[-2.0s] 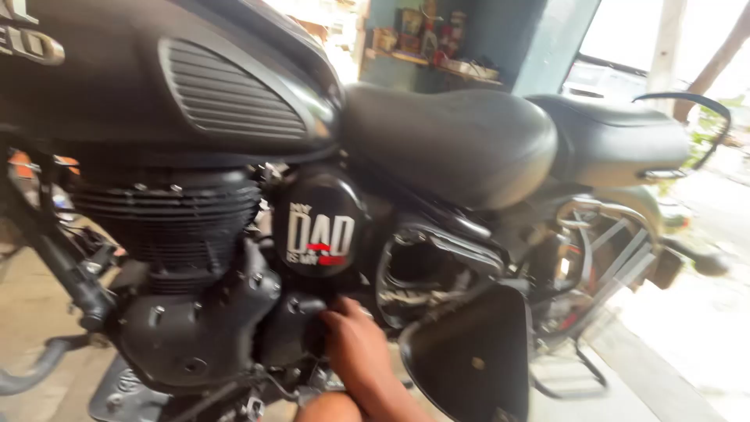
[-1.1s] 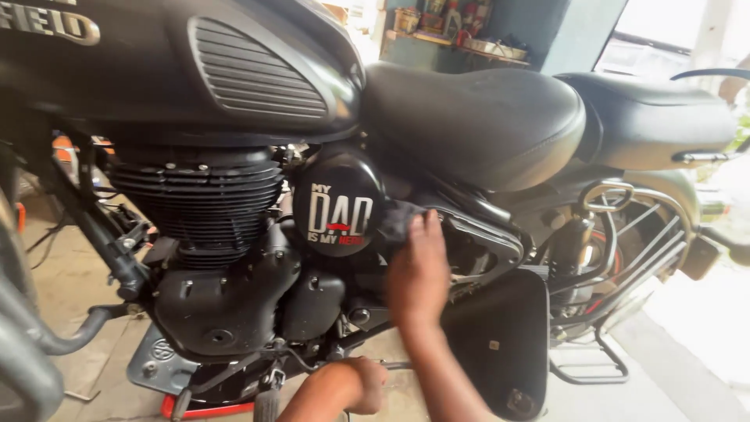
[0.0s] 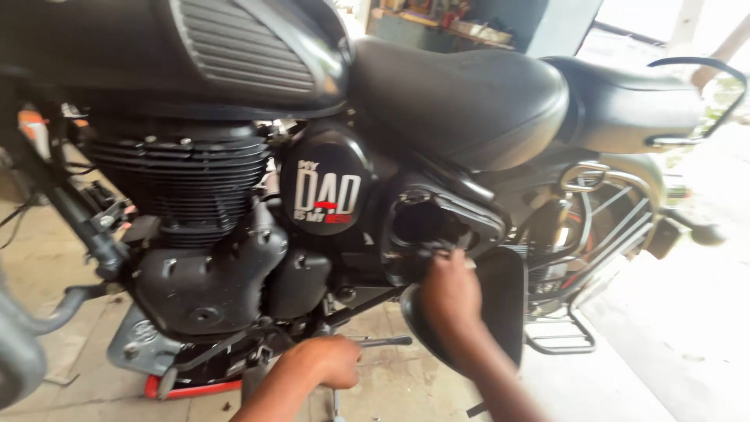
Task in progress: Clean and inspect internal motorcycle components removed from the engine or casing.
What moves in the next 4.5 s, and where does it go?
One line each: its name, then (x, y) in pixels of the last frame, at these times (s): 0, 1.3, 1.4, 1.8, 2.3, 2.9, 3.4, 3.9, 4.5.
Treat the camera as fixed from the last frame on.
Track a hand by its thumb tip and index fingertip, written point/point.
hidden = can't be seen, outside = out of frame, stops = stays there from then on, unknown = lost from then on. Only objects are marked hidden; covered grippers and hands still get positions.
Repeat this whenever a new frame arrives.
dark gray cleaning rag: (436, 252) (401, 307) (422, 254) (377, 246) (386, 254) (393, 246) (400, 239) (414, 239) (429, 238)
left hand: (343, 376)/(353, 370) (343, 380)/(355, 368) (340, 377)/(351, 370) (322, 382)/(331, 375) (324, 387)/(333, 382) (327, 392)/(338, 376) (339, 388)/(348, 376) (340, 390)/(350, 374) (339, 385)/(344, 377)
right hand: (435, 275)/(430, 259) (409, 300)/(414, 293) (410, 281)/(415, 267) (368, 265)/(366, 248) (385, 266)/(391, 260) (395, 265)/(395, 261) (391, 269)/(395, 238) (409, 262)/(409, 251) (434, 262)/(438, 228)

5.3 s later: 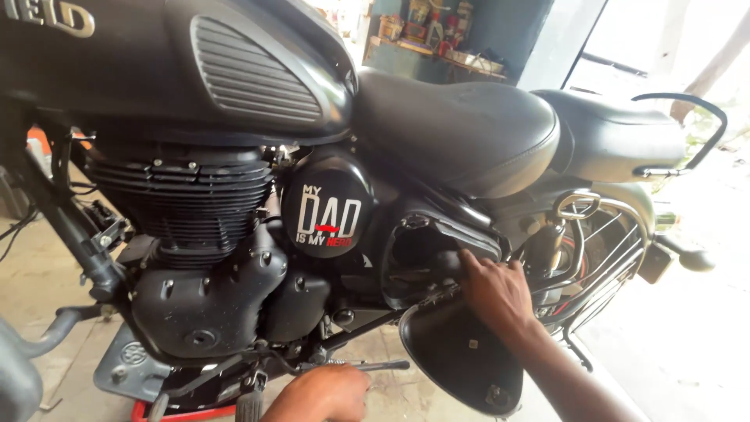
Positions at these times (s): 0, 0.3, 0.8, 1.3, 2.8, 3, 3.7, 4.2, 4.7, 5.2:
dark gray cleaning rag: (448, 263) (430, 278) (455, 272) (422, 274) (379, 283) (379, 286) (366, 338) (396, 315) (380, 305) (379, 302)
left hand: (350, 409)/(351, 403) (350, 410)/(352, 403) (373, 413)/(378, 404) (365, 414)/(372, 405) (350, 413)/(358, 405) (349, 413)/(359, 401) (368, 310)/(377, 324) (380, 303)/(372, 307) (376, 305)/(382, 305) (375, 305)/(378, 309)
right hand: (456, 286)/(457, 252) (443, 297)/(449, 268) (449, 290)/(475, 275) (407, 295)/(443, 299) (386, 297)/(407, 298) (388, 301)/(414, 295) (375, 360)/(376, 342) (423, 301)/(424, 295) (394, 298)/(404, 298) (398, 299)/(404, 297)

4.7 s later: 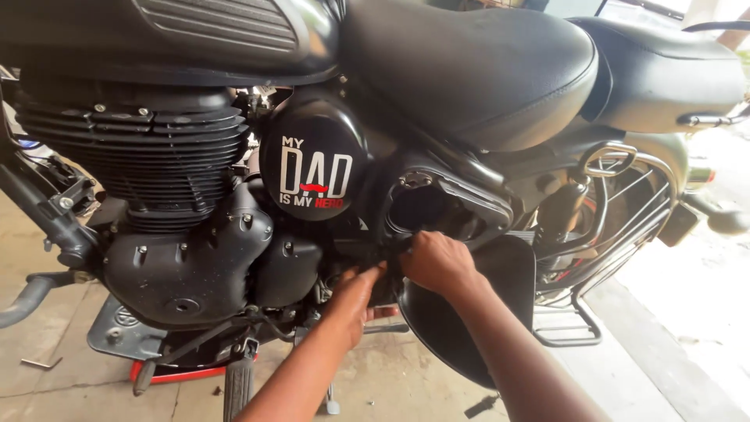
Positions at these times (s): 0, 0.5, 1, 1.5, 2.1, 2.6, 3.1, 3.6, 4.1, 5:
dark gray cleaning rag: (390, 264) (389, 260) (387, 263) (389, 261) (388, 264) (421, 255) (432, 267) (434, 263) (436, 240) (447, 286)
left hand: (386, 264)/(392, 263) (385, 265)/(388, 268) (380, 265)/(380, 266) (377, 264)/(377, 267) (381, 264)/(383, 267) (410, 261)/(408, 262) (431, 267)/(433, 269) (422, 271)/(425, 270) (445, 262)/(443, 245) (435, 283)/(447, 291)
right hand: (406, 256)/(417, 256) (410, 256)/(417, 254) (403, 256)/(405, 237) (406, 250)/(408, 235) (403, 258)/(396, 250) (445, 245)/(446, 246) (450, 268)/(454, 264) (446, 265)/(455, 250) (458, 233)/(474, 213) (445, 302)/(448, 291)

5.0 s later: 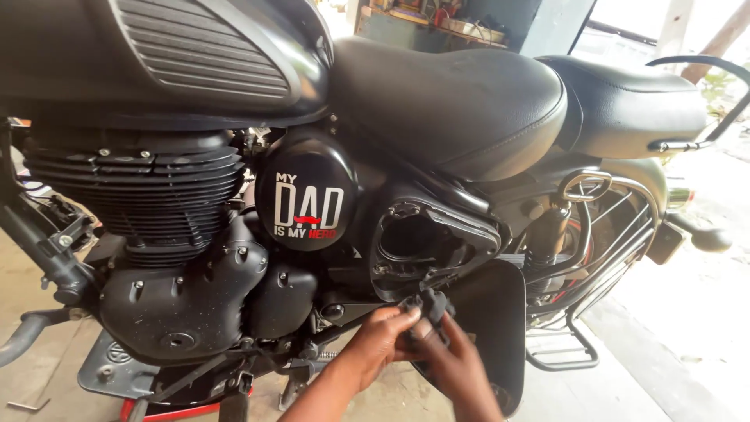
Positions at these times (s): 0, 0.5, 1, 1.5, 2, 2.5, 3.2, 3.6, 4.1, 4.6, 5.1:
dark gray cleaning rag: (427, 309) (386, 272) (357, 275) (396, 260) (406, 259) (363, 270) (362, 375) (399, 366) (448, 366) (460, 367) (468, 366)
left hand: (413, 308)/(426, 315) (377, 354)/(364, 352) (377, 380)/(369, 362) (358, 385)/(351, 367) (347, 385)/(341, 369) (350, 386)/(342, 368) (359, 362)/(371, 360) (382, 358)/(399, 359) (378, 290)/(369, 251) (386, 288)/(364, 261) (390, 286)/(381, 258)
right hand: (425, 326)/(429, 314) (377, 278)/(394, 259) (372, 291)/(377, 272) (400, 288)/(402, 273) (416, 284)/(417, 269) (380, 282)/(385, 264) (372, 406)/(378, 394) (393, 372)/(403, 362) (452, 378)/(462, 367) (465, 382)/(473, 377) (477, 384)/(479, 374)

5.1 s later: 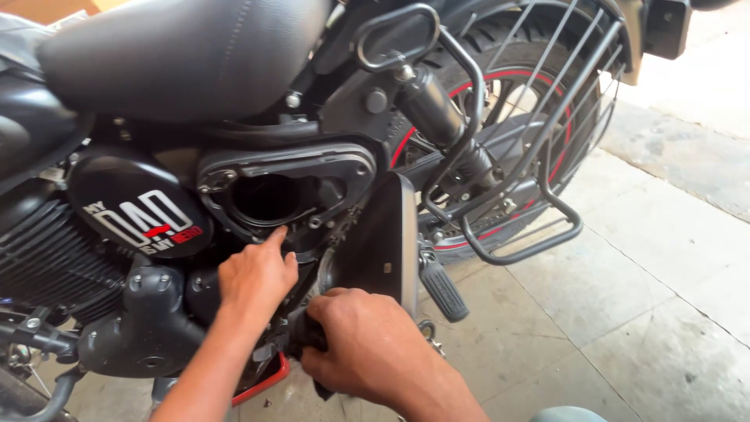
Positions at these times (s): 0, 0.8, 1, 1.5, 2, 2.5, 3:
dark gray cleaning rag: (307, 336) (299, 340) hidden hidden hidden hidden (331, 340)
left hand: (293, 253)/(282, 227) (287, 261)/(270, 237) (293, 253)/(281, 239) (272, 259)/(265, 251) (274, 256)/(265, 239) (289, 231)/(295, 239) (278, 234)/(283, 235)
right hand: (316, 353)/(332, 337) (319, 360)/(326, 342) (316, 359)/(322, 344) (304, 374)/(313, 363) (294, 383)/(305, 371) (308, 377)/(315, 369) (333, 345)/(340, 331)

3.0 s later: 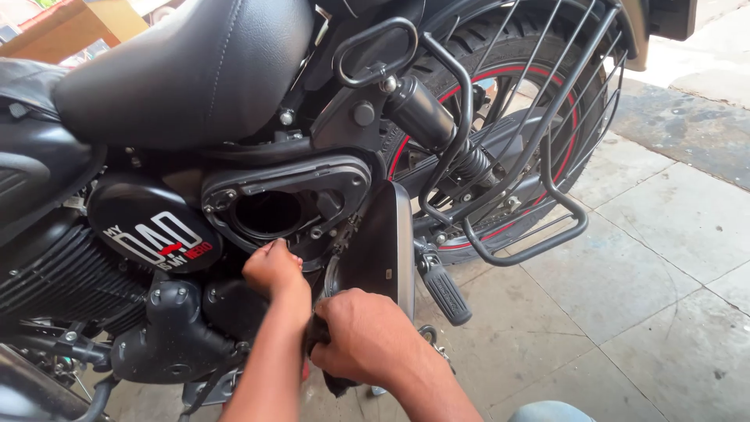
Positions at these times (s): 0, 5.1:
dark gray cleaning rag: (322, 346) (303, 227)
right hand: (323, 350)/(332, 337) (288, 223)/(303, 219)

